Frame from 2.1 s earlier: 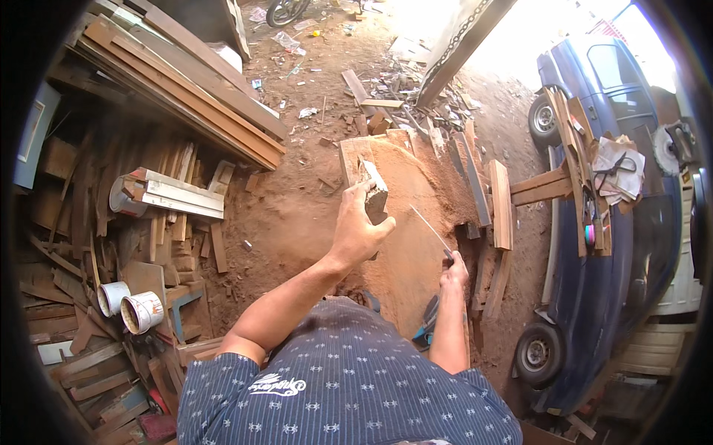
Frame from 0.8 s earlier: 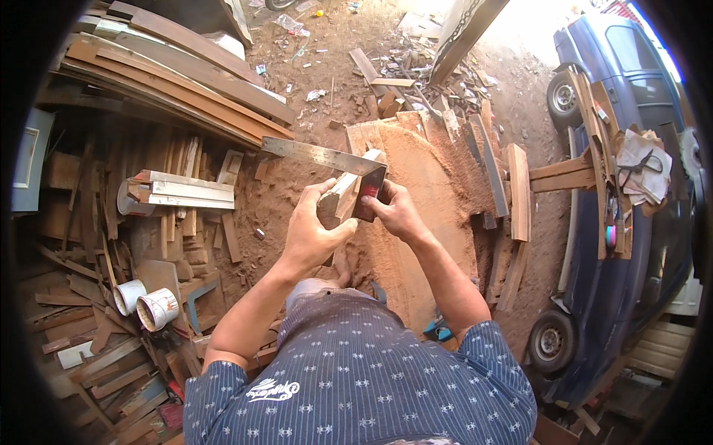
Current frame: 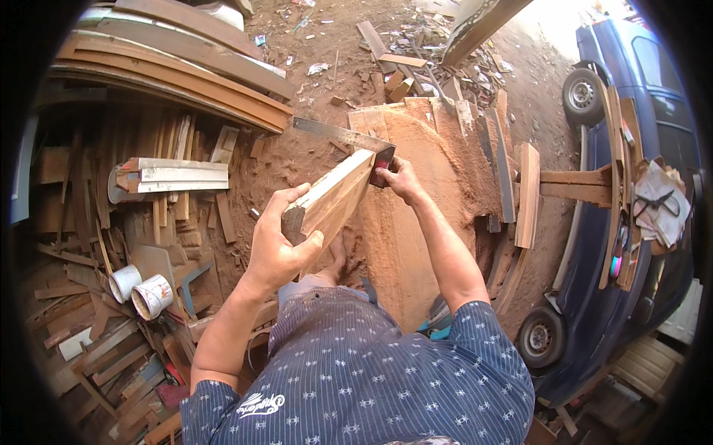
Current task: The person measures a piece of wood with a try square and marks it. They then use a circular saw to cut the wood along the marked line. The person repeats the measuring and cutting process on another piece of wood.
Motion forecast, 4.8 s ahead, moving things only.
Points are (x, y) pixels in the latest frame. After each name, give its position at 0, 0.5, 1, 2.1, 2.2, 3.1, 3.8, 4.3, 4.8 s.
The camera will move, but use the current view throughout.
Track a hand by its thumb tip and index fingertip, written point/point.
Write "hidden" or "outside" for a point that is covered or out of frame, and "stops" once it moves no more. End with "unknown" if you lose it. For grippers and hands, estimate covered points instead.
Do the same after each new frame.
rebated wooden beam: (332, 197) (330, 189) (347, 181) outside hidden (381, 298) (375, 372) (370, 363) (372, 366)
steel try square with red handle: (356, 139) (356, 139) (363, 136) (419, 160) (418, 158) (426, 162) stops
left hand: (315, 236)/(308, 189) (316, 234)/(305, 187) (325, 240)/(311, 193) (353, 258)/(354, 207) (355, 268)/(366, 223) (283, 269)/(274, 258) (354, 274)/(342, 260) (398, 290)/(367, 265) (404, 284)/(375, 265)
right hand: (376, 170)/(375, 162) (377, 170)/(376, 162) (383, 170)/(382, 162) (414, 193)/(430, 183) (404, 199)/(423, 173) (385, 277)/(401, 264) (367, 291)/(394, 271) (444, 325)/(466, 320) (452, 309)/(456, 307)

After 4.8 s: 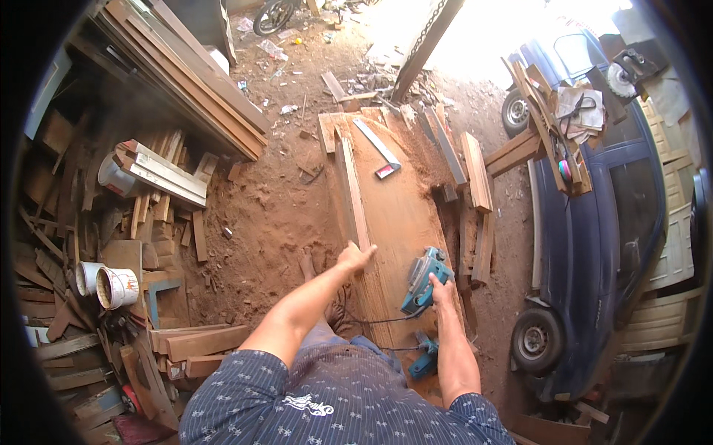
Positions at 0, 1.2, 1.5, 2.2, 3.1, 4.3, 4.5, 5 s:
rebated wooden beam: (352, 194) (327, 164) stops
teal electric planer: (426, 281) (366, 257) (359, 232) (350, 163) (358, 192) (347, 156) (341, 138) (368, 166)
left hand: (376, 248)/(346, 242) (332, 208)/(327, 215) (337, 270)/(332, 275) (375, 270)/(350, 263) (345, 278)/(339, 279) (372, 299)/(379, 272) (370, 302)/(377, 273) (353, 277)/(353, 263)
right hand: (431, 275)/(434, 276) (384, 259)/(379, 274) (377, 227)/(372, 242) (366, 147)/(361, 165) (372, 186)/(368, 201) (362, 144)/(358, 163) (358, 124)/(350, 144) (392, 161)/(385, 173)

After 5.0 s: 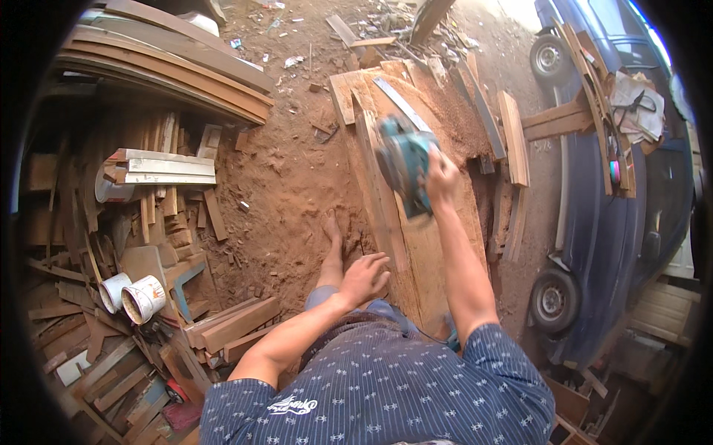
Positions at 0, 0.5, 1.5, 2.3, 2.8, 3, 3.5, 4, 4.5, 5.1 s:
rebated wooden beam: (380, 189) (380, 189) (400, 191) (430, 130) (429, 123) (427, 111) (409, 87) (409, 71) (413, 89) (416, 115)
steel try square with red handle: (408, 111) (408, 111) (443, 136) (423, 104) (420, 92) (415, 89) (379, 86) (385, 86) (404, 68) (434, 83)
teal electric planer: (407, 164) (465, 243) (475, 232) stops
left hand: (387, 275)/(386, 259) (420, 191)/(417, 178) (440, 150)/(427, 138) (387, 132)/(385, 124) (385, 120)/(382, 113) (380, 113)/(377, 106) (355, 109)/(353, 105) (360, 107)/(359, 103) (365, 105)/(365, 98) (391, 118)/(390, 105)
right hand: (433, 147)/(424, 158) (479, 240)/(472, 243) (394, 270)/(409, 258) (427, 177)/(443, 173) (418, 158)/(439, 153) (419, 150)/(442, 144) (416, 144)/(440, 140) (413, 132)/(442, 126) (409, 128)/(436, 119) (401, 143)/(426, 138)

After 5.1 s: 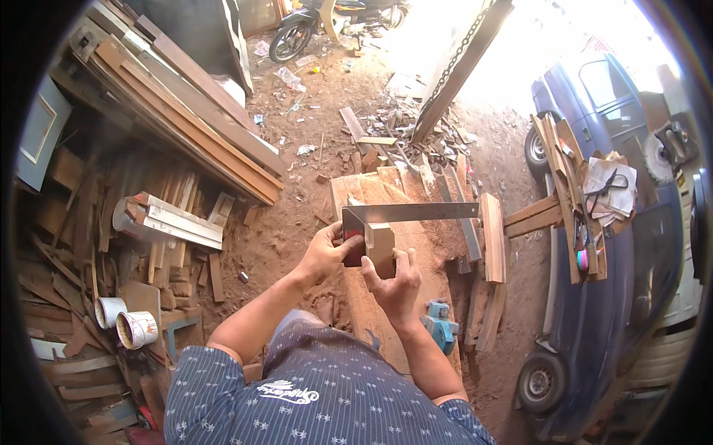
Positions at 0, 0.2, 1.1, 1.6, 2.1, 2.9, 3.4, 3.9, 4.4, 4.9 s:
rebated wooden beam: (378, 240) (379, 245) (377, 246) (372, 236) (372, 237) (375, 234) (378, 238) (367, 220) (369, 223) (374, 258)
steel try square with red handle: (397, 211) (397, 217) (396, 218) (375, 201) (378, 203) (392, 209) (395, 211) (333, 168) (325, 170) (312, 181)
left hand: (362, 238)/(364, 226) (363, 244)/(364, 230) (362, 249)/(362, 237) (350, 224)/(350, 217) (352, 223)/(351, 217) (358, 239)/(359, 226) (362, 244)/(362, 228) (312, 209)/(309, 202) (304, 208)/(301, 201) (292, 219)/(289, 214)
right hand: (366, 260)/(388, 255) (368, 265)/(389, 261) (367, 267)/(389, 259) (368, 270)/(391, 263) (366, 271)/(390, 267) (366, 258)/(388, 252) (366, 257)/(388, 250) (366, 246)/(390, 239) (365, 249)/(389, 243) (377, 310)/(400, 304)

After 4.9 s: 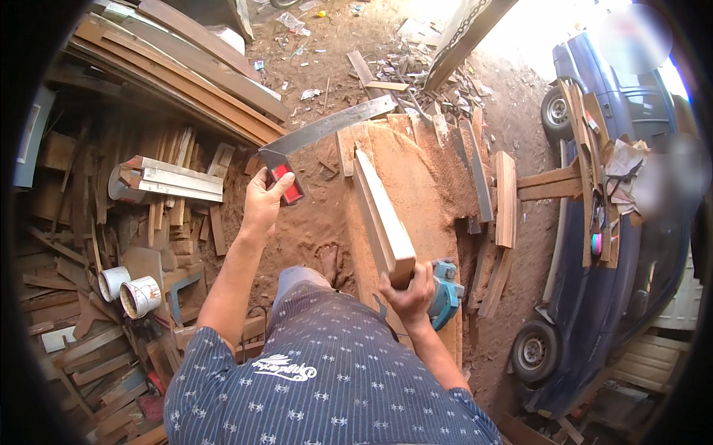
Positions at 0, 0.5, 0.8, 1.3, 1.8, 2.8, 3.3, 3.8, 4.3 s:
rebated wooden beam: (381, 219) (380, 247) (385, 251) (382, 250) (376, 252) stops
steel try square with red handle: (313, 131) (276, 213) (257, 267) (239, 330) (254, 329) (266, 303) (269, 308) (268, 318) (272, 318)
teal electric planer: (444, 294) (444, 294) (444, 294) (444, 294) (434, 293) (439, 296) (416, 347) (405, 344) (397, 330)
left hand: (290, 174)/(288, 168) (259, 248)/(256, 245) (250, 294)/(248, 293) (238, 349)/(236, 347) (250, 351)/(248, 350) (260, 329)/(258, 327) (262, 330)/(259, 328) (263, 339)/(259, 339) (265, 339)/(261, 339)
right hand: (383, 275)/(407, 270) (379, 311)/(396, 299) (379, 296)/(399, 281) (375, 287)/(391, 277) (439, 264)/(452, 264) (440, 295)/(444, 293) (438, 349)/(428, 351) (423, 346)/(416, 348) (409, 333)/(405, 333)

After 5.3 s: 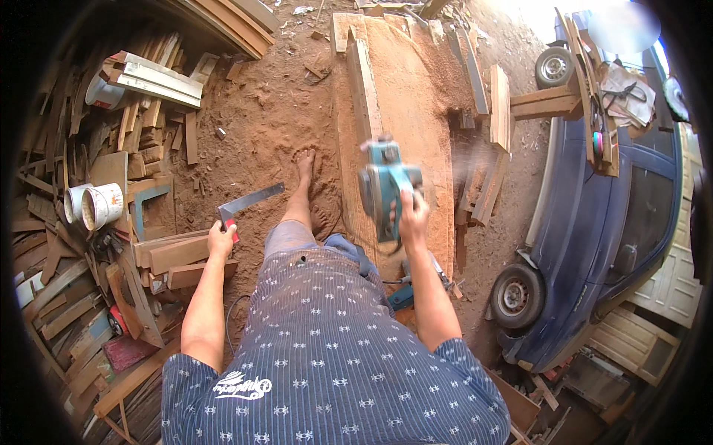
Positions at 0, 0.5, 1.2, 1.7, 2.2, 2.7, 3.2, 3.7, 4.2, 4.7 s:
rebated wooden beam: (365, 109) (365, 109) (365, 109) (365, 109) (365, 109) (365, 109) (373, 111) (385, 92) (391, 80) (401, 38)
steel try square with red handle: (245, 201) (246, 203) (237, 211) (249, 179) (250, 186) (257, 155) (350, 133) (400, 111) (411, 67) (417, 24)
teal electric planer: (389, 191) (386, 167) (364, 42) (380, 113) (393, 202) (434, 183) stops
left hand: (234, 227)/(228, 227) (233, 228)/(227, 229) (227, 234)/(222, 236) (236, 204)/(230, 205) (236, 211)/(230, 209) (242, 190)/(238, 185) (318, 169)/(314, 156) (359, 134)/(361, 120) (367, 92)/(368, 78) (382, 52)/(381, 43)
right hand: (405, 188)/(397, 195) (402, 159)/(394, 170) (381, 16)/(374, 34) (401, 98)/(393, 113) (414, 206)/(403, 213) (458, 173)/(446, 183) (366, 184)/(394, 169) (375, 142)/(391, 138) (377, 100)/(399, 100) (387, 56)/(418, 50)

